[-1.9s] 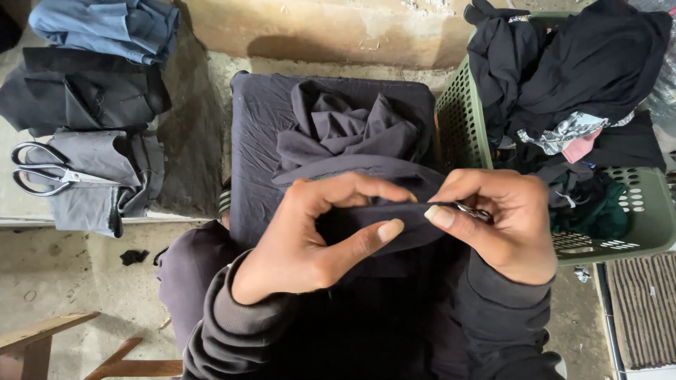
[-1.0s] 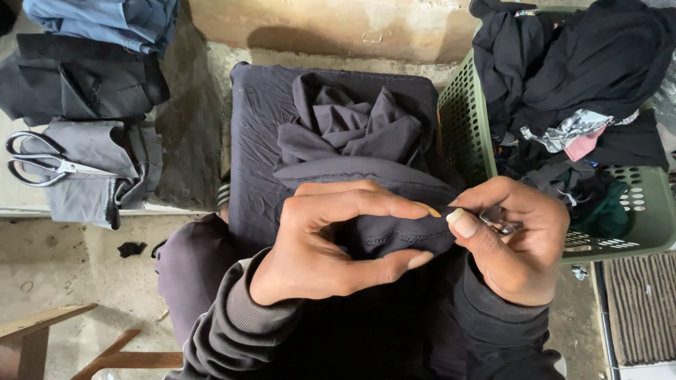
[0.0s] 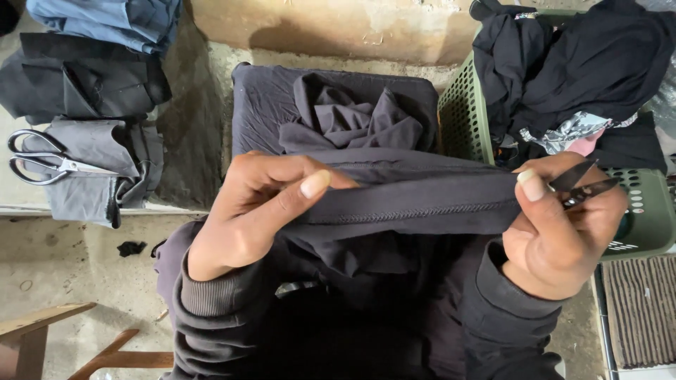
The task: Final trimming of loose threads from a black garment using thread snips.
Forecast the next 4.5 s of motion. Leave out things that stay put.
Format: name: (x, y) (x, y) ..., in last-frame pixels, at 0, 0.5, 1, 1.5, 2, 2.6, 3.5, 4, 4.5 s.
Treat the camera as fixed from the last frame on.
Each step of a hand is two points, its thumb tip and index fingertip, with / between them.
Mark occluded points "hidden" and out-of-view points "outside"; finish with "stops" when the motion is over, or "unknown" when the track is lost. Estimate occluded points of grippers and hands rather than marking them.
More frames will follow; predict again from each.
dark grey-black garment: (375, 179) (374, 178) (368, 165) (368, 156) (366, 155) (370, 160) stops
black thread snips: (576, 188) (536, 201) (475, 204) (472, 164) (489, 211) (501, 224) (514, 233) (467, 223) (458, 227)
left hand: (324, 180)/(354, 184) (354, 185)/(351, 136) (414, 225)/(388, 249) (417, 218)/(369, 241) (415, 220)/(425, 198) (425, 239)/(415, 244) (434, 228)/(407, 241) (431, 231)/(403, 248) (432, 236)/(404, 251)
right hand: (530, 181)/(523, 182) (485, 195)/(481, 194) (431, 197)/(432, 205) (441, 160)/(425, 153) (439, 201)/(440, 211) (462, 217)/(458, 218) (474, 220)/(471, 209) (479, 224)/(471, 197) (470, 225)/(464, 205)

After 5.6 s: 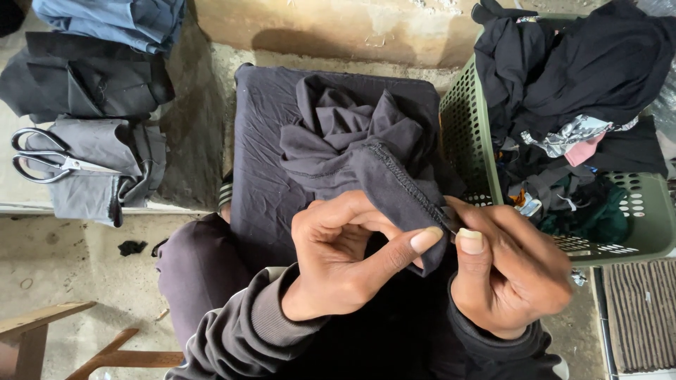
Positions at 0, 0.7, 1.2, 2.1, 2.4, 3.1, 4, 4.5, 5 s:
dark grey-black garment: (370, 160) (369, 160) (372, 161) (413, 201) (412, 158) (430, 161) (362, 97) (341, 109) (355, 108)
black thread snips: (456, 227) (459, 224) (459, 224) (435, 243) (429, 247) (642, 119) (505, 163) (500, 178) (518, 165)
left hand: (435, 237)/(407, 250) (436, 238)/(407, 251) (437, 240)/(409, 250) (435, 158)/(438, 141) (420, 33)/outside (368, 78)/(366, 78) (384, 129)/(350, 109) (416, 114)/(412, 153) (411, 124)/(418, 127)
right hand: (471, 225)/(453, 207) (479, 225)/(457, 218) (475, 223)/(459, 206) (448, 222)/(452, 143) (385, 243)/(428, 206) (605, 79)/(588, 108) (454, 137)/(462, 137) (448, 169)/(458, 159) (466, 142)/(478, 142)

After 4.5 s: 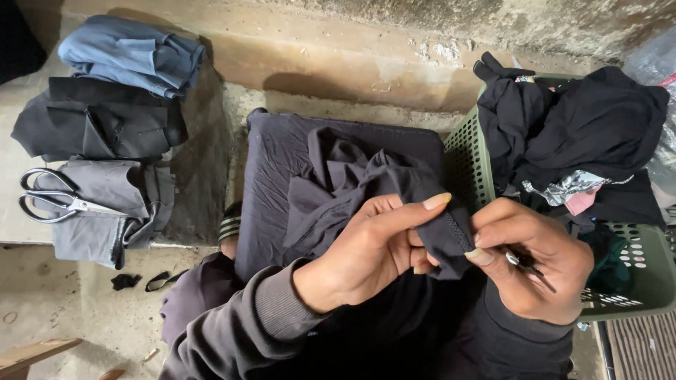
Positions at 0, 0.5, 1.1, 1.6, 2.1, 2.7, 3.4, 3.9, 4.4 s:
dark grey-black garment: (370, 188) (385, 193) (389, 193) (393, 194) stops
black thread snips: (523, 265) (539, 253) (484, 239) (480, 247) stops
left hand: (442, 201)/(440, 238) (447, 227)/(452, 228) (457, 242)/(462, 239) (458, 248)/(459, 241) (455, 251)/(460, 244) (456, 249)/(457, 243) (458, 253)/(461, 243) stops
right hand: (471, 250)/(480, 241) (488, 224)/(498, 225) (500, 235)/(493, 213) (498, 241)/(492, 219) (495, 243)/(492, 226) stops

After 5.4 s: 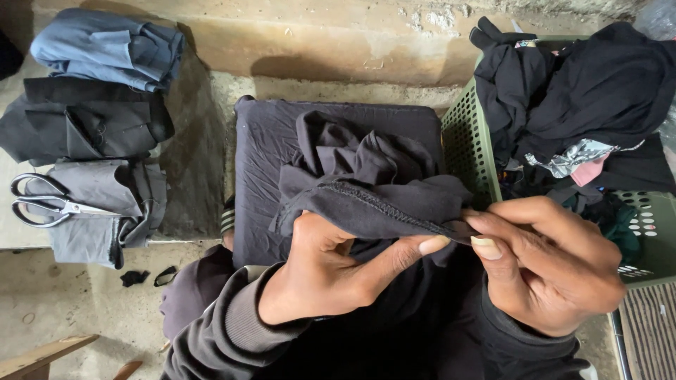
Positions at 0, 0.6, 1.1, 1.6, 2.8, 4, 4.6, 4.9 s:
left hand: (435, 244)/(446, 220) (438, 243)/(444, 223) (436, 239)/(440, 230) (438, 240)/(444, 220) (433, 233)/(441, 210) (434, 243)/(430, 226) stops

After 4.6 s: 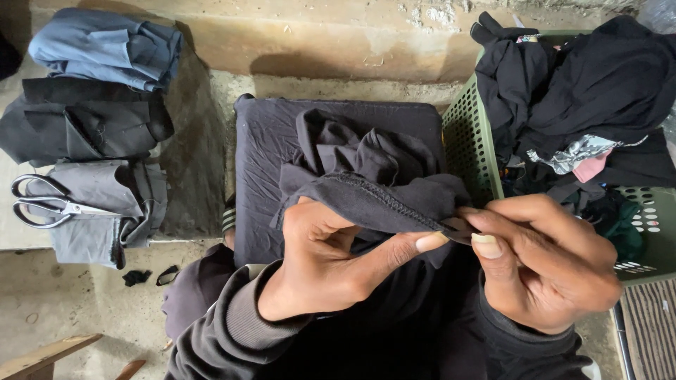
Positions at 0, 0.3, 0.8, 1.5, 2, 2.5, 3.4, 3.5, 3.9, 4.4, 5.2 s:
black thread snips: (461, 231) (459, 232) (459, 230) (459, 227) (460, 229) (456, 229) (456, 228) (455, 228) (456, 227) (456, 230) (488, 211)
left hand: (437, 242)/(430, 226) (438, 244)/(433, 226) (440, 242)/(434, 222) (438, 237)/(430, 222) (439, 240)/(432, 224) (439, 240)/(432, 225) (439, 239)/(434, 223) (440, 241)/(435, 224) (443, 239)/(436, 222) (439, 239)/(438, 221) (420, 226)/(411, 218)
right hand: (483, 228)/(477, 207) (481, 230)/(475, 209) (481, 225)/(478, 212) (482, 225)/(478, 209) (481, 225)/(475, 208) (480, 227)/(476, 208) (480, 228)/(474, 208) (479, 228)/(475, 208) (480, 229)/(476, 209) (480, 232)/(477, 208) (507, 210)/(490, 188)

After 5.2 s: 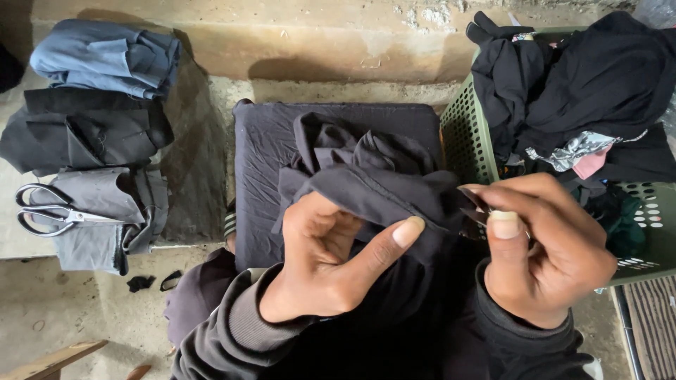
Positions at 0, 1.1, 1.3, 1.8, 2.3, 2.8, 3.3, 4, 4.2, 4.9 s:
black thread snips: (481, 210) (488, 229) (488, 231) (498, 232) (477, 223) (458, 220) (455, 219) stops
left hand: (410, 227)/(402, 219) (437, 235)/(422, 230) (435, 238)/(429, 223) (443, 248)/(434, 230) (421, 232)/(391, 205) (427, 238)/(398, 213) (429, 235)/(402, 220) (430, 238)/(404, 219) (432, 237)/(410, 224) (434, 236)/(410, 222)
right hand: (498, 209)/(483, 188) (436, 251)/(468, 195) (435, 222)/(458, 208) (456, 211)/(463, 220) (470, 232)/(469, 188) (460, 224)/(468, 196) (461, 222)/(467, 198) (460, 228)/(463, 198) (459, 228)/(462, 201) (460, 221)/(462, 204)

